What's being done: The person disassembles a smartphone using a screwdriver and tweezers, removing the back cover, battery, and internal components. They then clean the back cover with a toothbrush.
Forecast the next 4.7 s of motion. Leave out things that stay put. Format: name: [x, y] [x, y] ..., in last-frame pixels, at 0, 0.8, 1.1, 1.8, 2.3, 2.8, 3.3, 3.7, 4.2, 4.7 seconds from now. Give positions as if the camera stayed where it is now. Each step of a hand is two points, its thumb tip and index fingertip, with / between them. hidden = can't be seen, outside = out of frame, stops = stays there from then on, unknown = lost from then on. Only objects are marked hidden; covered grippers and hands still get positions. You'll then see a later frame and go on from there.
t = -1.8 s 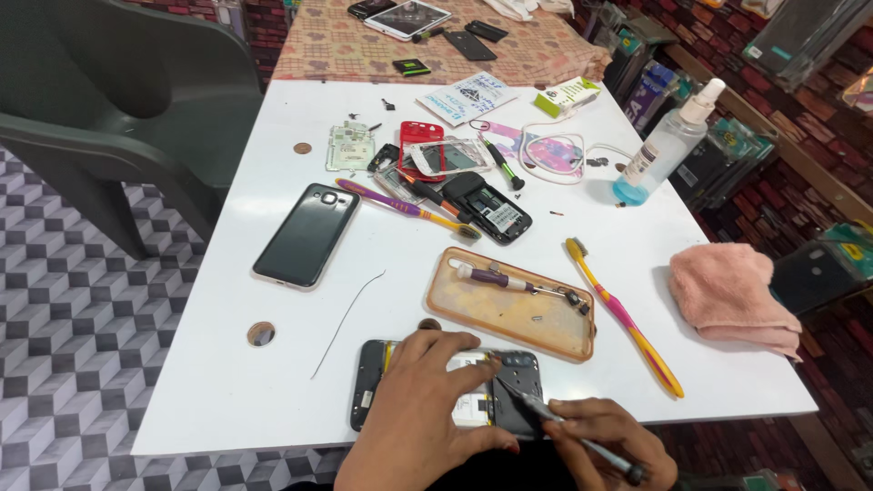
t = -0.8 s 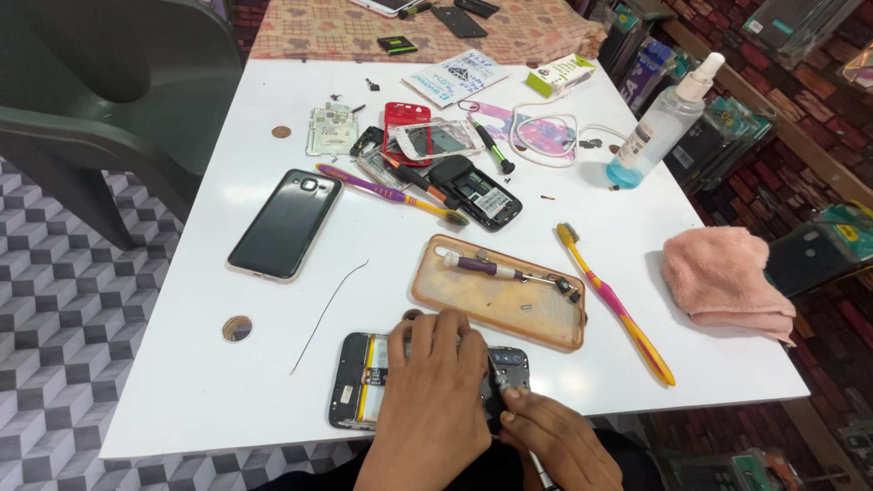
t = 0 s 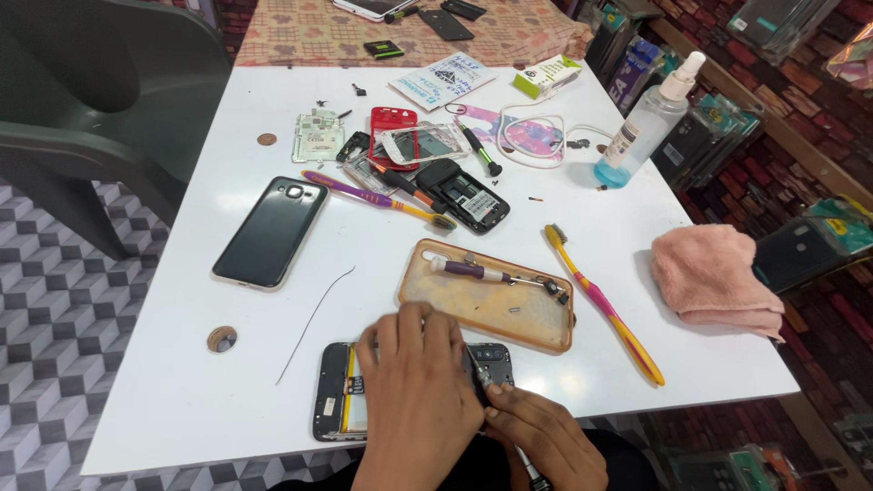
silver precision screwdriver with black cap: [503, 420] [505, 417] [505, 417] [590, 439] [529, 399] [517, 396] [508, 399] [525, 394] [511, 399] [513, 391]
left hand: [455, 364]/[453, 339] [427, 318]/[436, 290] [424, 315]/[431, 288] [457, 448]/[479, 380] [451, 449]/[471, 398] [455, 452]/[469, 377] [461, 456]/[468, 376] [459, 459]/[468, 378] [458, 457]/[470, 369] [438, 399]/[465, 368]
right hand: [490, 422]/[494, 409] [492, 419]/[498, 409] [492, 422]/[498, 412] [563, 424]/[577, 396] [515, 396]/[541, 374] [507, 409]/[535, 352] [494, 416]/[550, 368] [516, 405]/[565, 363] [491, 439]/[551, 377] [504, 419]/[543, 365]

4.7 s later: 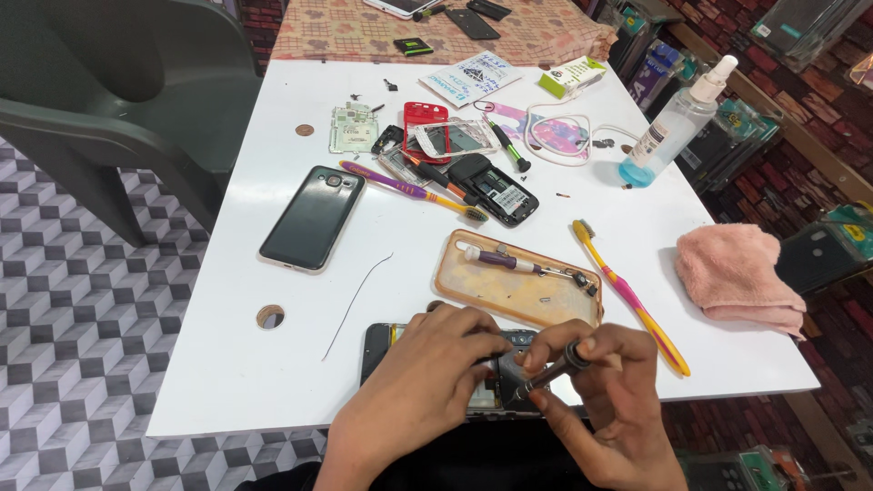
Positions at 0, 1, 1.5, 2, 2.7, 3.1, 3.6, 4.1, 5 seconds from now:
silver precision screwdriver with black cap: [550, 372] [557, 382] [556, 382] [550, 379] [572, 364] [595, 364] [575, 357] [574, 353] [582, 330]
left hand: [475, 380]/[501, 352] [465, 380]/[505, 333] [518, 430]/[527, 316] [514, 427]/[523, 302] [491, 400]/[511, 305] [515, 422]/[525, 310] [522, 422]/[526, 322] [532, 418]/[529, 320] [496, 373]/[530, 310]
right hand: [539, 399]/[581, 347] [536, 405]/[584, 354] [543, 403]/[591, 354] [519, 424]/[590, 369] [552, 389]/[620, 319] [594, 373]/[626, 315] [578, 370]/[597, 309] [573, 366]/[589, 307] [568, 351]/[604, 303]

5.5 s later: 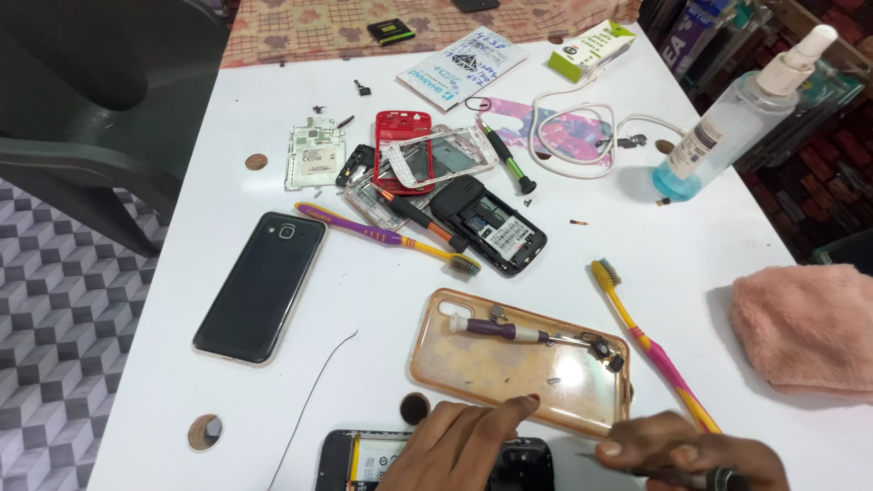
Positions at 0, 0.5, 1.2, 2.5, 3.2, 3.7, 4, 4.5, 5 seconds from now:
silver precision screwdriver with black cap: [671, 473] [596, 464] [589, 439] [539, 414] [539, 403] [541, 405] [541, 415] [547, 422] [551, 434]
left hand: [527, 461]/[521, 398] [514, 448]/[514, 365] [494, 450]/[518, 362] outside/[508, 362] outside/[504, 366] outside/[490, 368] outside/[493, 364] outside/[475, 342] outside/[468, 353]
right hand: [662, 468]/[667, 447] [611, 470]/[612, 441] [567, 433]/[568, 427] [530, 433]/[542, 386] [534, 424]/[578, 359] [539, 434]/[584, 366] [535, 441]/[590, 380] [539, 442]/[595, 391] [524, 453]/[598, 409]

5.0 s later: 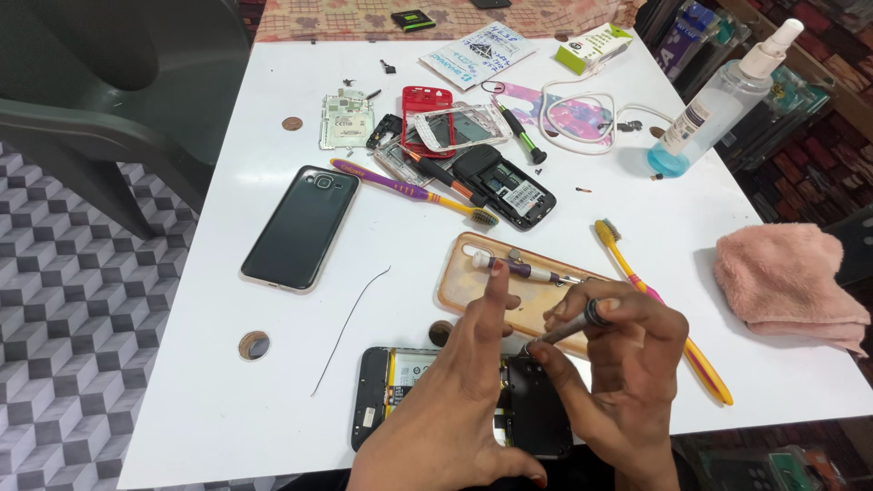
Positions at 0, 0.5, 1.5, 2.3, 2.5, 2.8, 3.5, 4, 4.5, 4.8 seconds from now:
silver precision screwdriver with black cap: [563, 330] [561, 329] [555, 334] [567, 339] [572, 336] [561, 328] [561, 328] [605, 328] [622, 311] [616, 314]
left hand: [548, 484]/[490, 265] [542, 470]/[495, 266] [545, 470]/[493, 268] [555, 461]/[507, 270] [556, 460]/[506, 267] [553, 457]/[511, 269] [558, 470]/[508, 272] [561, 462]/[509, 270] [560, 432]/[531, 276] [541, 377]/[535, 269]
right hand: [537, 354]/[607, 299] [544, 353]/[605, 298] [526, 376]/[597, 312] [544, 365]/[616, 317] [560, 352]/[621, 312] [549, 351]/[596, 300] [547, 354]/[604, 298] [571, 350]/[666, 309] [591, 331]/[699, 266] [587, 333]/[695, 280]

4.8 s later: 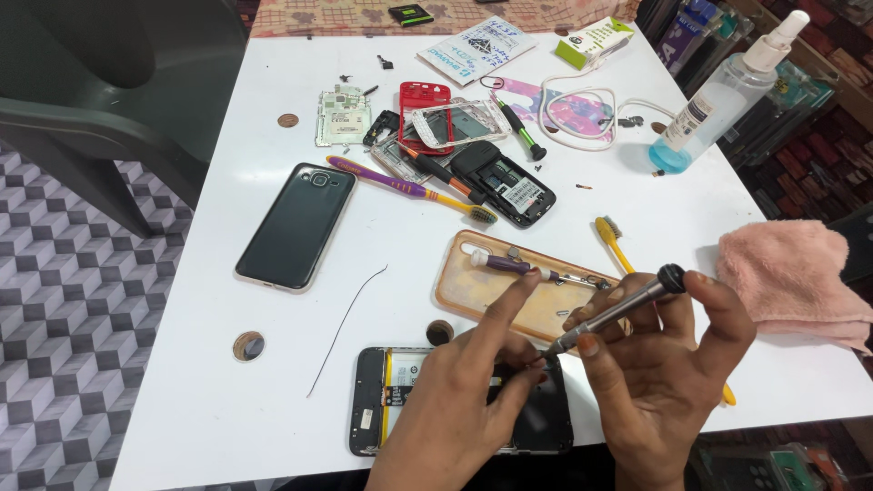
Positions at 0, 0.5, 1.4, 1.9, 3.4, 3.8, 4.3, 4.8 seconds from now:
silver precision screwdriver with black cap: [614, 314] [596, 293] [584, 307] [600, 377] [565, 392] [543, 390] [569, 386] [572, 385]
left hand: [537, 379]/[531, 268] [492, 321]/[485, 256] [462, 335]/[493, 239] [507, 456]/[513, 353] [521, 473]/[504, 353] stops
right hand: [585, 333]/[693, 280] [574, 314]/[656, 274] [566, 325]/[625, 264] [600, 378]/[674, 336] [543, 396]/[608, 368] [532, 401]/[558, 351] [559, 398]/[607, 366] [563, 399]/[621, 352]

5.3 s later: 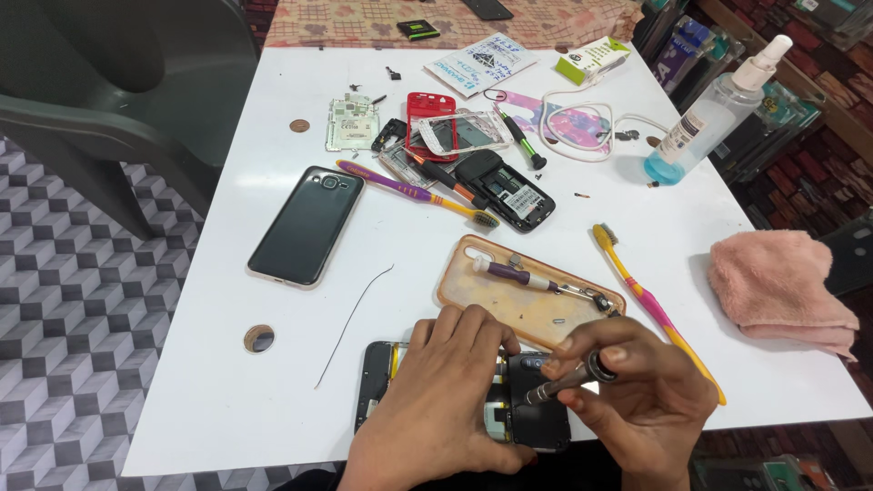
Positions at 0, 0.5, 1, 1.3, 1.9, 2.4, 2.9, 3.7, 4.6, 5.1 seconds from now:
silver precision screwdriver with black cap: [566, 381] [576, 380] [574, 371] [575, 375] [576, 373] [613, 358] [626, 354] [591, 401] [578, 411] [579, 416]
left hand: [524, 465]/[500, 357] [532, 463]/[507, 352] [522, 462]/[504, 348] [520, 474]/[509, 332] [530, 465]/[511, 352] [532, 446]/[516, 341] [523, 390]/[510, 377] [500, 459]/[512, 360] [511, 477]/[511, 356] [527, 472]/[516, 352]
right hand: [570, 391]/[605, 344] [567, 388]/[617, 346] [588, 379]/[623, 338] [567, 391]/[617, 347] [567, 384]/[626, 337] [615, 358]/[683, 333] [639, 345]/[712, 332] [591, 417]/[631, 374] [576, 425]/[625, 380] [579, 435]/[629, 385]

